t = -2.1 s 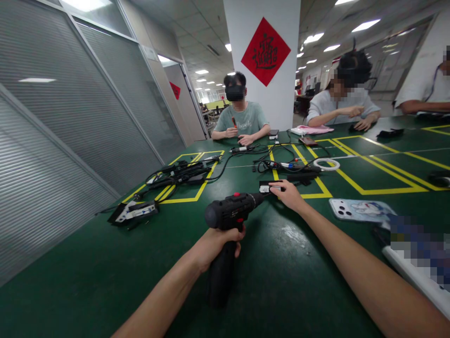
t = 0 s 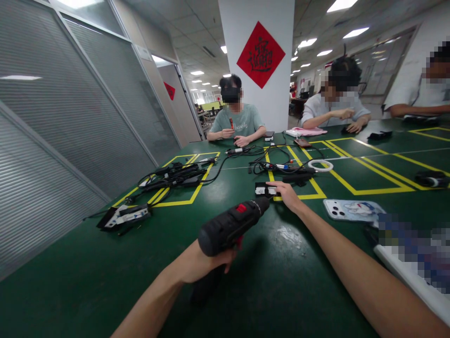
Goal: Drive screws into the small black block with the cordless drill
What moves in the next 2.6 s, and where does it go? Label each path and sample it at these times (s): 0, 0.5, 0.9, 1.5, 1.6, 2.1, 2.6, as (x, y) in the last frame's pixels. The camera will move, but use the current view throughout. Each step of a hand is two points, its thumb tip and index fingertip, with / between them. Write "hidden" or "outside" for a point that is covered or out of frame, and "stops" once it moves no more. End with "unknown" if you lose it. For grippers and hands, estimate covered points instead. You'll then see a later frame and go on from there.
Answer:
black and red cordless drill: (228, 233) (268, 280) (274, 283) (274, 278) stops
left hand: (237, 257)/(243, 243) (257, 297)/(270, 261) (264, 311)/(279, 263) (267, 204)/(268, 193) (269, 203)/(269, 193) (261, 193)/(264, 181) (269, 201)/(269, 178)
right hand: (277, 189)/(267, 183) (279, 182)/(274, 177) (267, 198)/(264, 187) (271, 201)/(264, 190) (271, 200)/(264, 190) (274, 175)/(270, 169) (273, 171)/(266, 177)

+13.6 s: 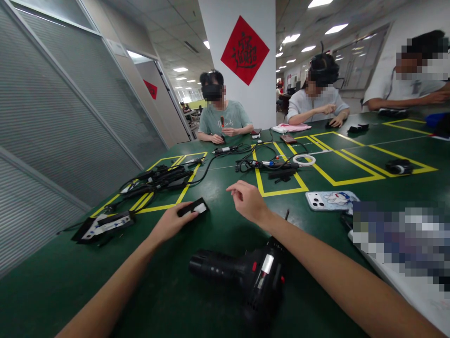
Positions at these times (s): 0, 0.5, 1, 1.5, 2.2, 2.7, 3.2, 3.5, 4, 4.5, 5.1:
black and red cordless drill: (254, 269) (254, 269) (254, 269) (254, 269) (254, 269) (254, 269) (254, 269) (254, 269) (254, 269) (252, 267) (180, 215)
small black block with white label: (193, 209) (240, 192) stops
left hand: (197, 213)/(195, 203) (240, 196)/(240, 187) (244, 195)/(244, 185) (240, 195)/(240, 182) (241, 196)/(243, 191) (242, 194)/(244, 189) (242, 195)/(244, 190) (244, 197)/(244, 191) (225, 278)/(247, 236) (241, 284)/(256, 247) (199, 225)/(207, 209)

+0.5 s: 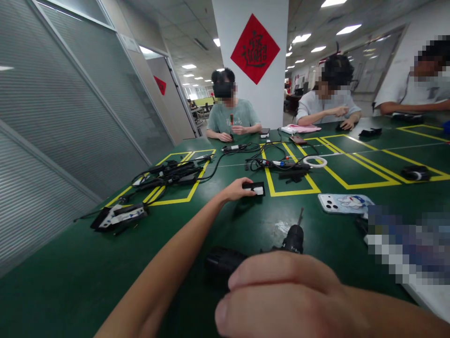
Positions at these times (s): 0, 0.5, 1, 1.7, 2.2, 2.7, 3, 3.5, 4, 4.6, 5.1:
black and red cordless drill: (271, 253) (271, 253) (271, 253) (271, 253) (271, 253) (271, 253) (271, 253) (271, 253) (272, 261) (208, 206) (218, 211)
left hand: (255, 193)/(254, 184) (258, 192)/(257, 182) (255, 191)/(254, 179) (255, 192)/(256, 188) (256, 191)/(258, 186) (256, 192)/(258, 187) (257, 194)/(258, 188) (247, 270)/(267, 231) (259, 277)/(274, 242) (222, 217)/(229, 203) (231, 223)/(238, 211)

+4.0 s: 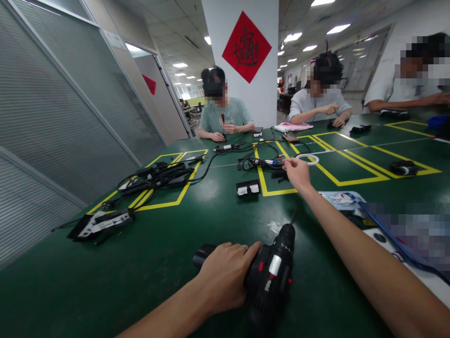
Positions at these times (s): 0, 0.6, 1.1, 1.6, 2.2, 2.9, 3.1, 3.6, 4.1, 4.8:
black and red cordless drill: (262, 268) (189, 213) (201, 217) (200, 215) (200, 219) (205, 227) (206, 228) (210, 230) (211, 228) (214, 224)
left hand: (249, 285)/(264, 246) (207, 224)/(215, 207) (217, 230)/(225, 216) (216, 225)/(222, 211) (212, 233)/(217, 224) (211, 243)/(215, 231) (216, 242)/(220, 232) (219, 248)/(225, 239) (222, 243)/(227, 233) (224, 240)/(229, 231)
right hand: (288, 161)/(283, 160) (246, 192)/(250, 178) (248, 195)/(252, 180) (247, 195)/(250, 180) (259, 192)/(252, 180) (255, 190)/(255, 178) stops

